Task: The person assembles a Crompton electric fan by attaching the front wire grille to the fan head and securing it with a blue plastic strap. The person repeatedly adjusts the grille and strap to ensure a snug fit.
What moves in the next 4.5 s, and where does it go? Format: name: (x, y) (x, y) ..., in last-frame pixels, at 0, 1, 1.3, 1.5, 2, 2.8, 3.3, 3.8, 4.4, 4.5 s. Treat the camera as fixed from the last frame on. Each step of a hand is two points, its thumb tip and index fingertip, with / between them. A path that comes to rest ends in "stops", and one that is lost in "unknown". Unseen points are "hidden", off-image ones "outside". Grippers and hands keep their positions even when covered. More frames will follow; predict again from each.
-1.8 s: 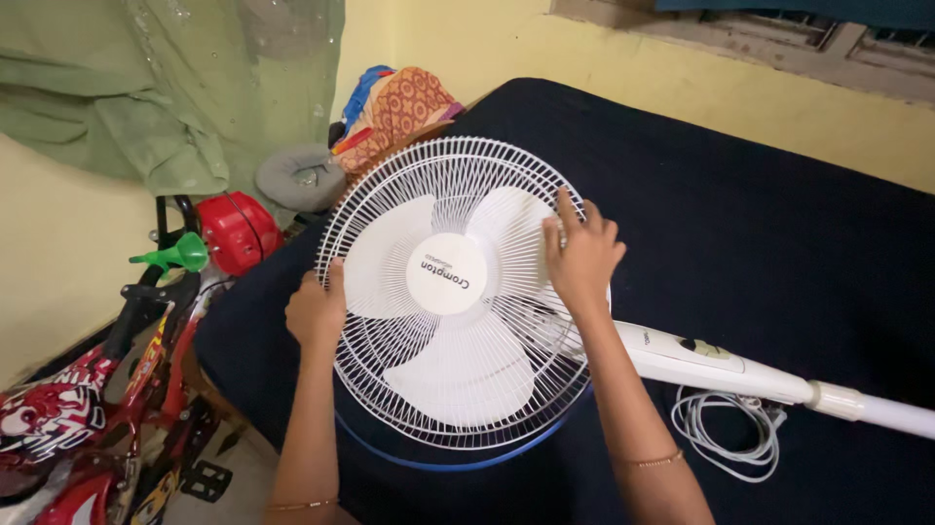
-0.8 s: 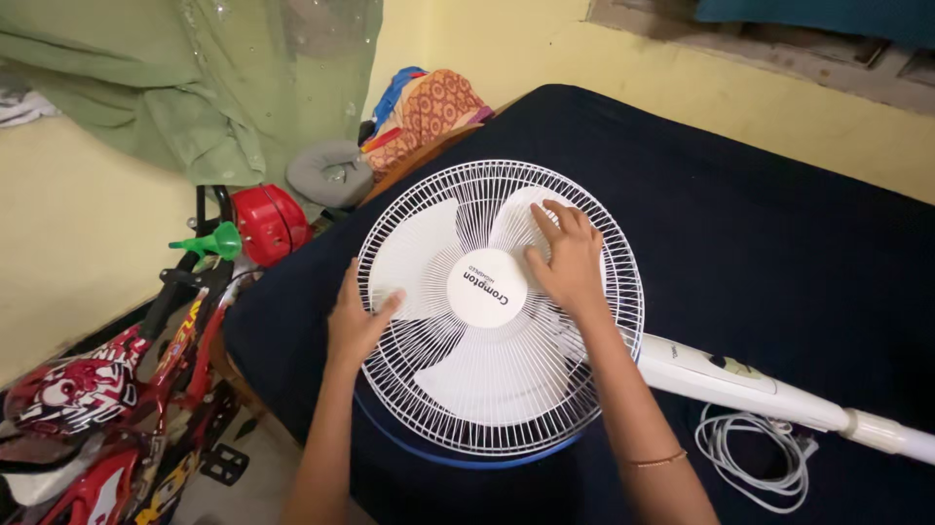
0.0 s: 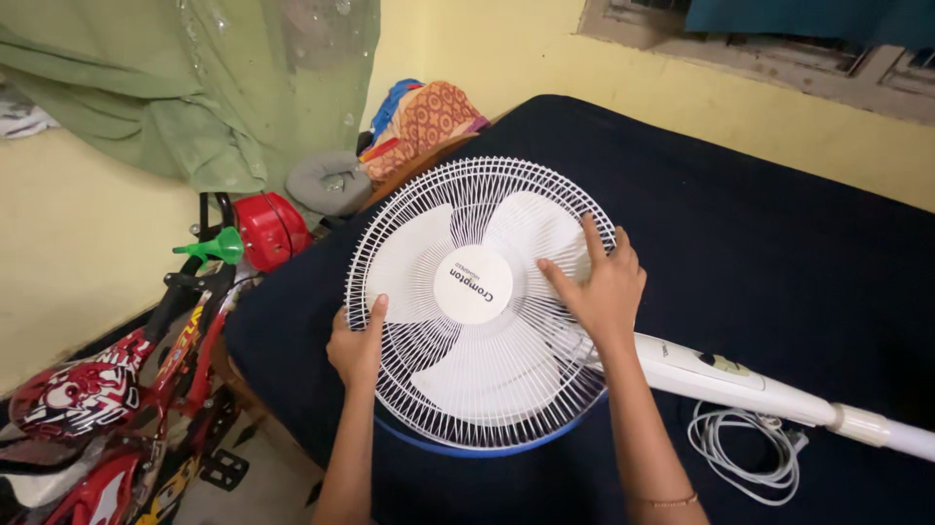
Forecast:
blue plastic ring strap: (473, 452) (473, 452) (473, 452) (473, 452) (467, 459) (625, 206) (594, 200) stops
left hand: (384, 299)/(351, 304) (445, 306)/(397, 263) (532, 334)/(499, 261) (529, 334)/(495, 262) (526, 336)/(495, 262) (525, 335)/(493, 262) (523, 337)/(492, 265) (520, 334)/(492, 267) (499, 137)/(479, 108) (506, 143)/(490, 135)
right hand: (540, 265)/(590, 220) (541, 252)/(594, 211) (554, 251)/(601, 211) (637, 279)/(655, 259) (624, 352)/(630, 345) (642, 268)/(647, 239) (618, 255)/(612, 231) (579, 235)/(604, 221) stops

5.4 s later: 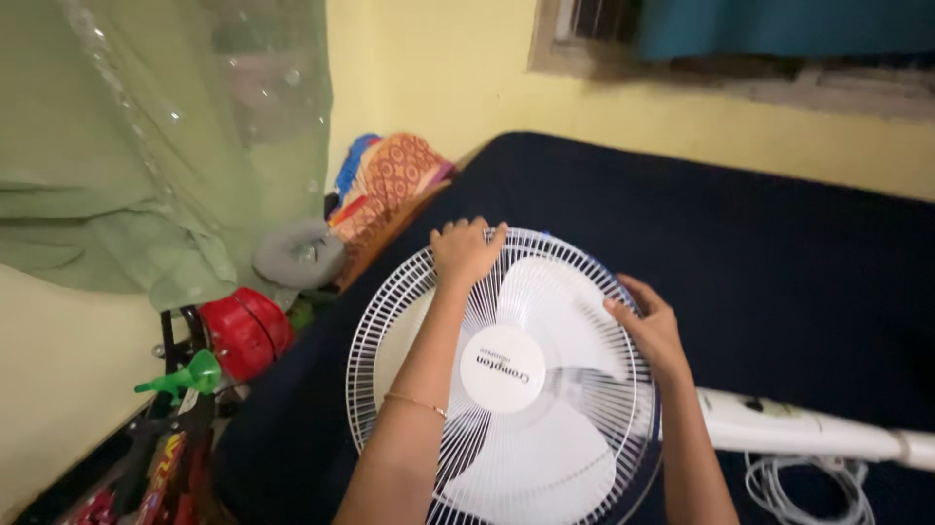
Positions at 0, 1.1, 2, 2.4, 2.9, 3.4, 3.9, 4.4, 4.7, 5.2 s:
white wire front fan grille: (503, 370) (501, 373) (502, 371) (508, 378) (512, 389) (507, 396) (521, 388) (510, 379) stops
blue plastic ring strap: (600, 267) (623, 266) (632, 281) (635, 289) (654, 295) (661, 298) (678, 303) (658, 286) (657, 283) (646, 273)
left hand: (504, 227)/(482, 231) (496, 232)/(483, 234) (507, 230)/(491, 232) (501, 231)/(486, 232) (498, 240)/(484, 236) (503, 241)/(474, 251) (527, 212)/(481, 222) (509, 218)/(474, 226) (504, 221)/(473, 227) (504, 220)/(478, 209)
right hand: (604, 302)/(618, 277) (610, 307)/(620, 284) (647, 303)/(634, 302) (656, 310)/(641, 311) (659, 310)/(650, 316) (673, 320)/(671, 325) (676, 341)/(683, 348) (654, 325)/(669, 325) (655, 320)/(667, 326) (648, 303)/(659, 313)

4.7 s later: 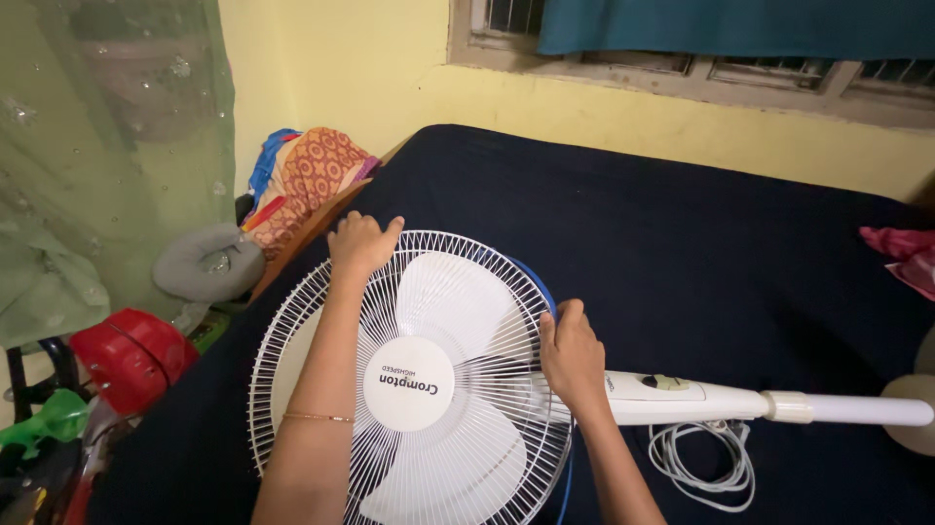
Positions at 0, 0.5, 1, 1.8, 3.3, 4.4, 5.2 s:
blue plastic ring strap: (536, 279) (526, 271) (517, 245) (479, 225) (452, 229) (396, 224) (393, 232)
left hand: (399, 220)/(370, 227) (397, 219)/(371, 209) (395, 220)/(376, 231) (381, 225)/(364, 209) (382, 227)/(393, 223) (293, 284)/(302, 289) (257, 448)/(254, 442)
right hand: (546, 312)/(559, 317) (538, 296)/(551, 304) (534, 274)/(543, 281) (512, 253)/(524, 257) (519, 264)/(506, 257) (534, 270)/(519, 274) (542, 289)/(525, 288)

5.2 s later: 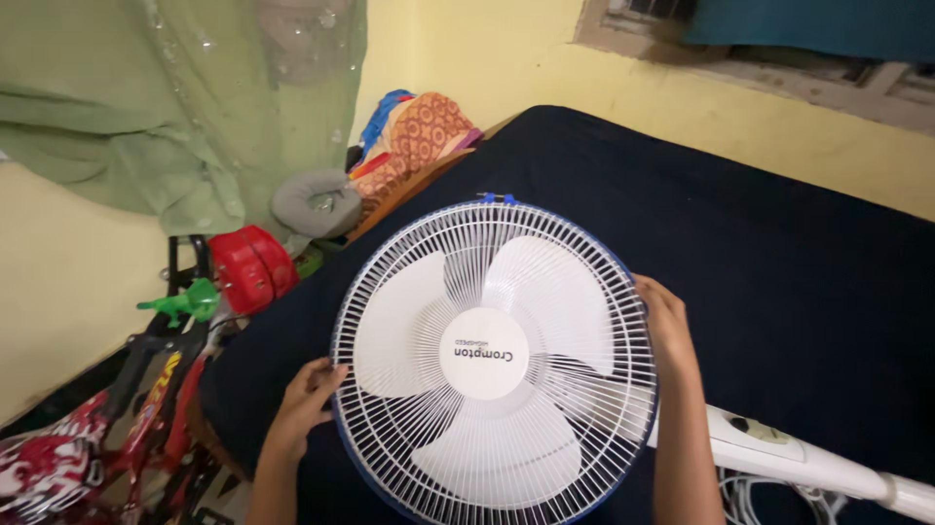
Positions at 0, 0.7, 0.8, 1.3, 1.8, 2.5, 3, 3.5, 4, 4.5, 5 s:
blue plastic ring strap: (498, 198) (512, 211) (514, 220) (532, 203) (538, 196) (523, 196) (521, 200) (522, 188) (539, 189) (535, 203) (541, 201)
left hand: (340, 369)/(336, 363) (329, 374)/(326, 413) (328, 357)/(317, 394) (315, 341)/(325, 355) (324, 330)/(322, 337) (334, 340)/(333, 338) (344, 338)/(335, 336) (347, 327)/(336, 330) (345, 331)/(336, 321) (327, 350)/(325, 348) (329, 335)/(327, 334)
right hand: (641, 287)/(621, 281) (645, 299)/(640, 287) (643, 299)/(637, 287) (587, 319)/(621, 292) (595, 336)/(655, 317) (601, 316)/(643, 298) (593, 322)/(642, 303) (580, 319)/(645, 291) (615, 323)/(661, 310) (662, 335)/(647, 318) (664, 334)/(653, 326)

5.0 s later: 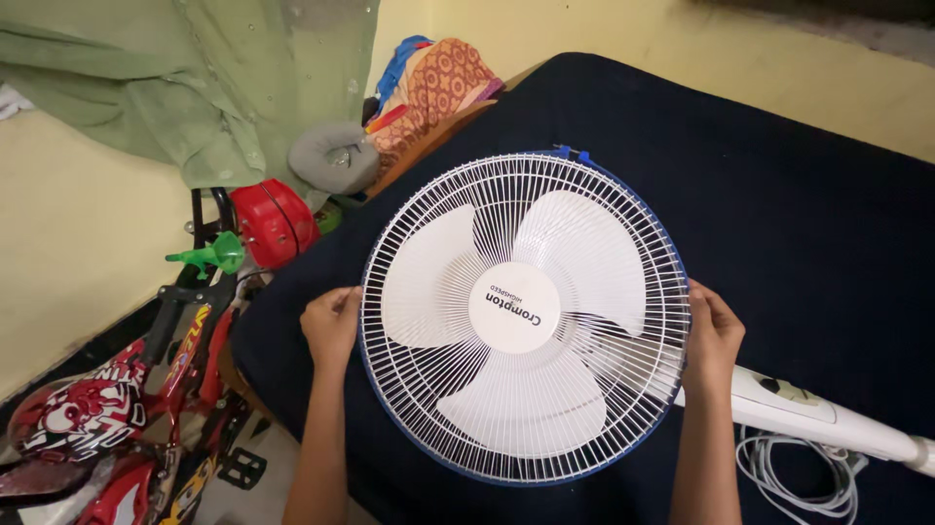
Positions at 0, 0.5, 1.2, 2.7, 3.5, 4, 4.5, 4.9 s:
blue plastic ring strap: (574, 153) (579, 166) (570, 156) (579, 156) (534, 103) (526, 138) stops
left hand: (357, 288)/(355, 287) (363, 291)/(367, 277) (359, 282)/(370, 268) (374, 291)/(370, 291) (439, 164)/(426, 174) (436, 164)/(434, 164) (431, 171)/(436, 166) (410, 197)/(409, 188)
right hand: (696, 292)/(683, 284) (695, 288)/(685, 270) (688, 281)/(677, 262) (686, 274)/(680, 263) (692, 185)/(690, 162) (654, 202)/(647, 194) (656, 210)/(652, 199) (659, 231)/(656, 213)

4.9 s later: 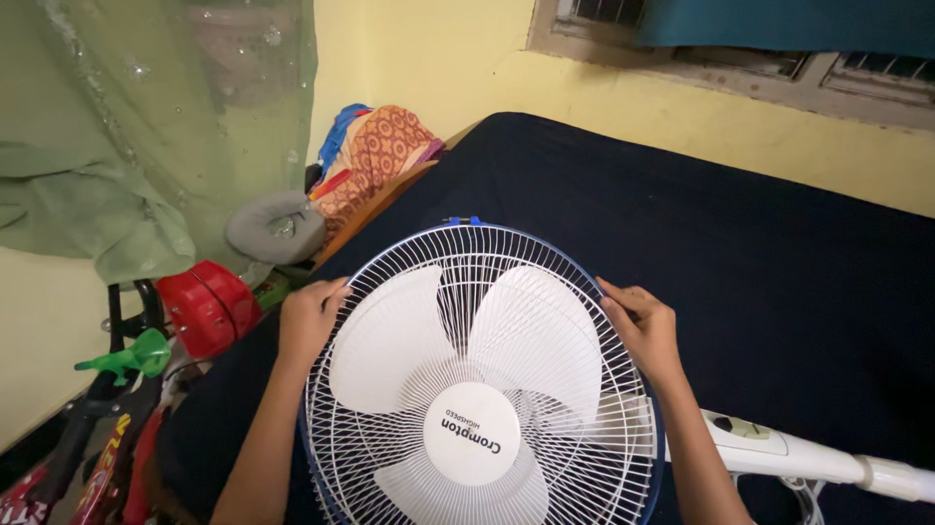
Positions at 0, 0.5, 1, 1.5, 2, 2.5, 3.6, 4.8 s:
left hand: (345, 290)/(344, 280) (308, 362)/(307, 347) (303, 431)/(298, 415) (302, 495)/(314, 507) (317, 515)/(308, 491) outside/(334, 505) (325, 518)/(335, 497) (312, 511)/(311, 504)
right hand: (604, 302)/(599, 283) (627, 345)/(625, 323) (656, 420)/(654, 389) (651, 482)/(653, 471) outside/(646, 475) outside/(643, 473) (621, 522)/(619, 487) (636, 524)/(640, 502)

